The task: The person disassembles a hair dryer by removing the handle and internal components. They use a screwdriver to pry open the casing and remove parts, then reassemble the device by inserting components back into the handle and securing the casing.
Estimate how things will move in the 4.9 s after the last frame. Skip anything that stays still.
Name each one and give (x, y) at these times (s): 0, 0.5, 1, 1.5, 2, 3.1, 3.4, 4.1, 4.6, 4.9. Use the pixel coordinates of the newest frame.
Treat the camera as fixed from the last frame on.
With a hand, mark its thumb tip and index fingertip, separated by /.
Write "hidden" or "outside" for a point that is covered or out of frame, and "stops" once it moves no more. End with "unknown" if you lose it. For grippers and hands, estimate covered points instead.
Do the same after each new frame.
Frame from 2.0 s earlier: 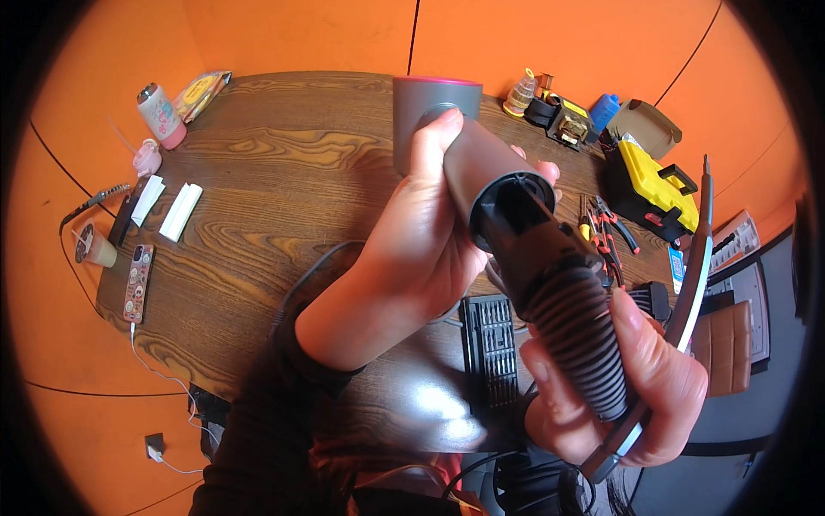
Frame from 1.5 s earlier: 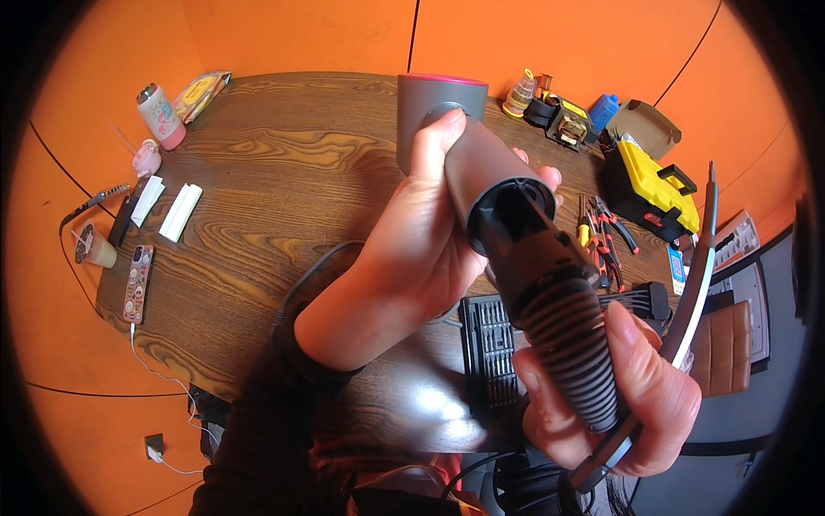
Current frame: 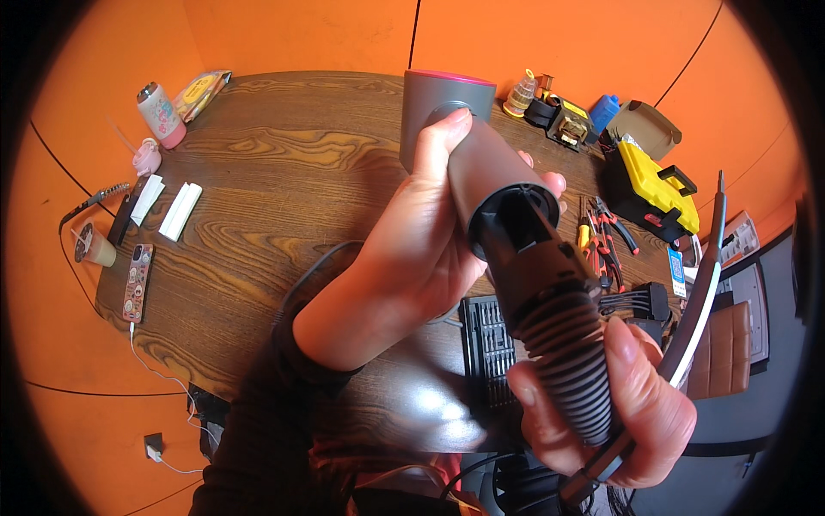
grey and pink hair dryer: (509, 217) (508, 219) (487, 207) (481, 202) (490, 211) (465, 180) (451, 156) (450, 158) (445, 151) (476, 199)
grey handle sleeve tube: (486, 166) (486, 166) (463, 156) (436, 143) (445, 149) (451, 135) (456, 128) (461, 130) (455, 126) (455, 145)
slim grey screwdriver: (683, 338) (680, 340) (663, 330) (684, 310) (670, 302) (653, 288) (651, 286) (648, 283) (651, 275) (664, 276)
right hand: (631, 316)/(577, 333) (549, 378)/(607, 340) (495, 371)/(609, 311) (734, 464)/(749, 338) (738, 431)/(751, 355) (733, 424)/(754, 334) (730, 430)/(752, 334) (729, 434)/(744, 345) (722, 434)/(725, 355) (730, 431)/(736, 366)

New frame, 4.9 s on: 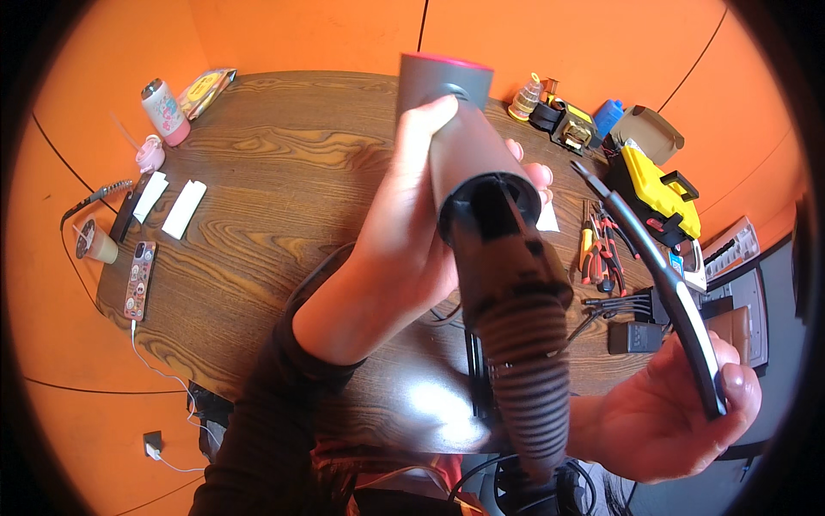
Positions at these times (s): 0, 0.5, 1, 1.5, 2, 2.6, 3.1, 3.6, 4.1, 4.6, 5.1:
grey and pink hair dryer: (487, 204) (490, 209) (496, 211) (492, 201) (488, 194) (486, 195) (487, 197) (476, 184) (447, 154) (449, 150) (493, 202)
grey handle sleeve tube: (468, 150) (452, 149) (456, 153) (449, 146) (451, 143) (463, 147) (461, 148) (454, 138) (453, 129) (459, 127) (455, 144)
slim grey screwdriver: (668, 281) (644, 296) (630, 291) (635, 278) (682, 280) (692, 272) (685, 273) (682, 274) (678, 277) (676, 275) (675, 246)
left hand: (419, 81)/(496, 127) (399, 64)/(469, 102) (406, 77)/(462, 114) (401, 81)/(458, 114) (406, 85)/(466, 119) (428, 98)/(485, 139) (425, 99)/(484, 140) (419, 93)/(483, 132) (437, 103)/(501, 146) (429, 121)/(481, 147) (405, 78)/(464, 111)
right hand: (730, 430)/(736, 368) (731, 416)/(719, 375) (577, 466)/(732, 359) (712, 395)/(727, 309) (719, 401)/(734, 354) (722, 417)/(742, 362) (716, 418)/(740, 368) (718, 415)/(737, 368) (717, 417)/(732, 367) (717, 418)/(733, 362) (732, 282)/(719, 251)

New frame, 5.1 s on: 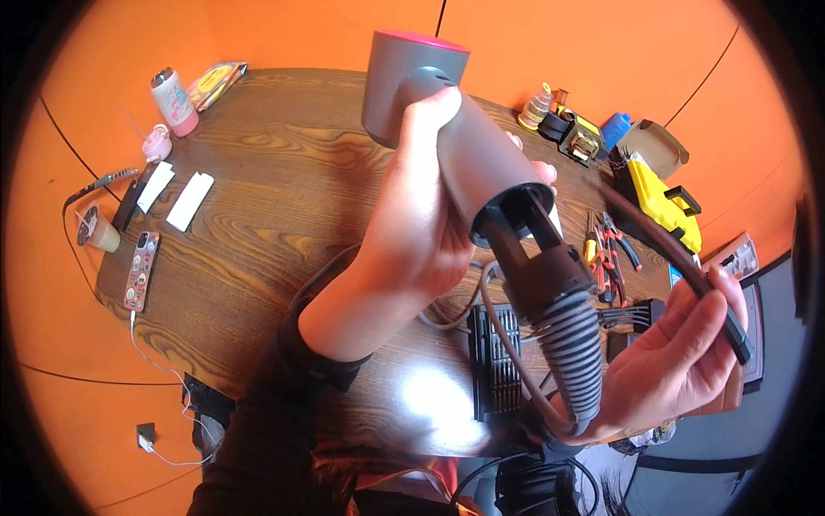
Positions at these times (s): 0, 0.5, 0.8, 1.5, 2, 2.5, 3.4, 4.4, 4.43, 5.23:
grey and pink hair dryer: (511, 212) (517, 217) (520, 229) (527, 230) (535, 253) (514, 256) (472, 233) (452, 170) (455, 168) (567, 174)
grey handle sleeve tube: (477, 152) (467, 147) (466, 147) (455, 133) (475, 149) (431, 146) (377, 151) (410, 151) (411, 151) (450, 97)
slim grey screwdriver: (681, 261) (640, 332) (596, 313) (581, 298) (586, 298) (553, 297) (550, 334) (691, 332) (700, 319) (688, 272)
left hand: (433, 84)/(486, 120) (431, 79)/(469, 111) (432, 80)/(473, 113) (437, 75)/(452, 88) (463, 87)/(470, 97) (400, 56)/(428, 66) (324, 58)/(356, 68) (392, 96)/(418, 118) (389, 97)/(417, 119) (424, 66)/(454, 52)
right hand: (732, 297)/(721, 267) (561, 327)/(613, 249) (513, 302)/(567, 235) (514, 290)/(557, 240) (510, 300)/(544, 241) (482, 285)/(523, 239) (456, 305)/(505, 247) (748, 379)/(691, 264) (742, 383)/(695, 266) (643, 248)/(676, 265)

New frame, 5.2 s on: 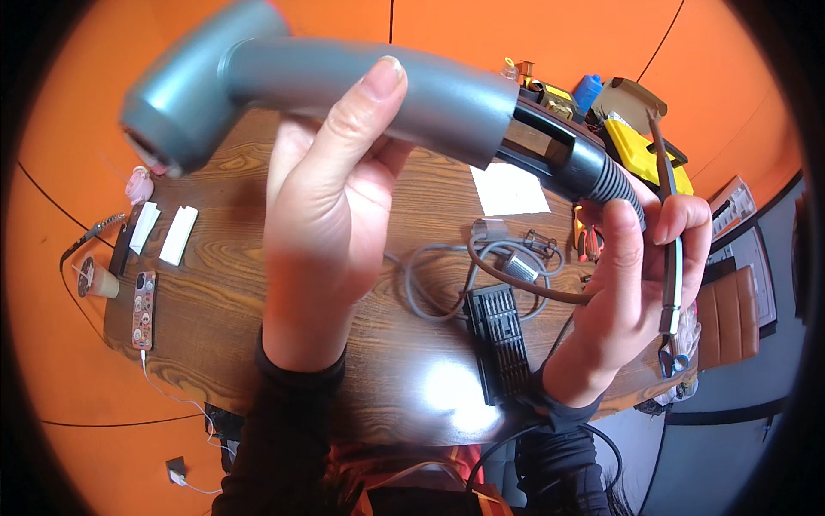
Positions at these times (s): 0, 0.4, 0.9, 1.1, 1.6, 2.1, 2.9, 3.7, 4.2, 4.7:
grey and pink hair dryer: (513, 144) (533, 139) (495, 134) (501, 144) (271, 55) (466, 33) (650, 222) (665, 243) (681, 266) (670, 246)
grey handle sleeve tube: (380, 93) (365, 84) (370, 99) (375, 103) (423, 109) (470, 176) (543, 344) (558, 427) (566, 440) (567, 433)
slim grey screwdriver: (672, 226) (658, 217) (657, 221) (667, 239) (594, 217) (612, 209) hidden (634, 151) (650, 148) (632, 148)
left hand: (344, 70)/(379, 48) (365, 79)/(400, 55) (333, 62)/(380, 53) (351, 65)/(392, 57) (428, 93)/(439, 81) (509, 183)/(492, 133) (531, 377)/(544, 315) (534, 423)/(569, 376) (547, 427)/(578, 391) (549, 426)/(577, 382)
right hand: (616, 208)/(657, 220) (611, 190)/(648, 203) (613, 212)/(645, 206) (592, 215)/(636, 182) (515, 210)/(548, 170) (574, 144)/(564, 157) (701, 196)/(678, 171) (698, 184)/(687, 149) (715, 211)/(713, 167) (704, 199)/(695, 154)

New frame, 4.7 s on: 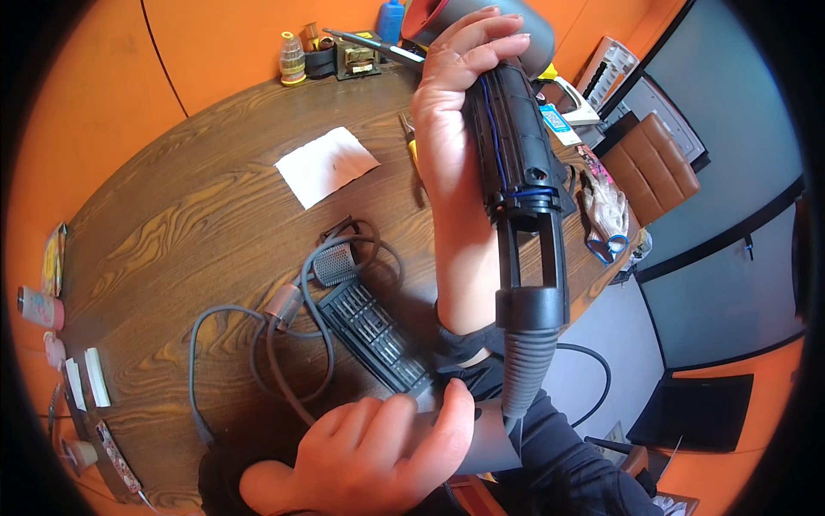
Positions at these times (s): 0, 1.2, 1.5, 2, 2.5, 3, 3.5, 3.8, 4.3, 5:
grey and pink hair dryer: (513, 142) (537, 156) (516, 139) (486, 133) (463, 111) (490, 107) (479, 106) (481, 105) (517, 100) (564, 149)
grey handle sleeve tube: (470, 439) (458, 428) (458, 442) (433, 435) (387, 422) (381, 387) (389, 367) (390, 368) (400, 395) (427, 408)
slim grey screwdriver: (387, 49) (409, 43) (372, 60) (361, 92) (371, 123) hidden hidden hidden hidden (466, 15)
left hand: (449, 432)/(450, 380) (458, 406)/(536, 396) (488, 419)/(542, 405) (460, 418)/(491, 386) (407, 402)/(399, 343) (368, 375)/(365, 289) (365, 369)/(367, 275) (364, 372)/(366, 279) (394, 397)/(416, 323) (428, 410)/(479, 370)
right hand: (537, 55)/(496, 5) (496, 140)/(474, 117) (482, 104)/(454, 82) (475, 90)/(436, 66) (484, 74)/(436, 49) (522, 73)/(477, 62) (510, 69)/(466, 67) (514, 70)/(468, 64) (566, 44)/(499, 9) (639, 47)/outside

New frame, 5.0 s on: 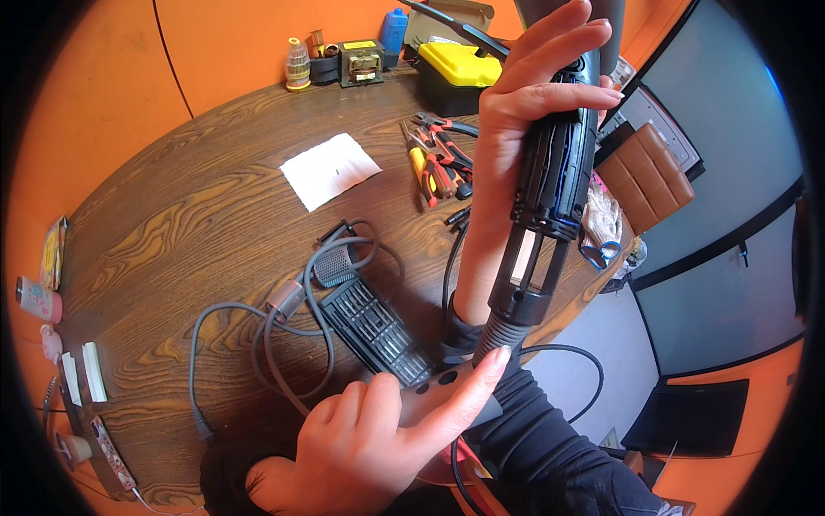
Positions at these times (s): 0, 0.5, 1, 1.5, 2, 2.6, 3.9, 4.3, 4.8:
grey and pink hair dryer: (557, 157) (568, 175) (569, 179) (567, 178) (563, 179) (555, 167) (505, 122) (490, 123) (486, 119)
grey handle sleeve tube: (428, 400) (430, 399) (431, 399) (430, 399) (430, 397) (430, 399) (404, 371) (394, 357) (368, 351)
slim grey screwdriver: (470, 32) (499, 27) (500, 29) (497, 28) (497, 29) (466, 30) hidden hidden hidden
left hand: (428, 403)/(477, 363) (435, 402)/(484, 363) (440, 403)/(483, 364) (444, 403)/(482, 365) (436, 400)/(483, 362) (431, 407)/(477, 365) (386, 390)/(391, 301) (374, 388)/(367, 295) (326, 372)/(353, 288)
right hand: (628, 63)/(581, 8) (641, 66)/(601, 8) (656, 66)/(619, 9) (662, 71)/(631, 19) (661, 74)/(631, 24) (625, 98)/(603, 55) (551, 61)/(509, 44) (532, 59)/(496, 51) (519, 58)/(488, 56)

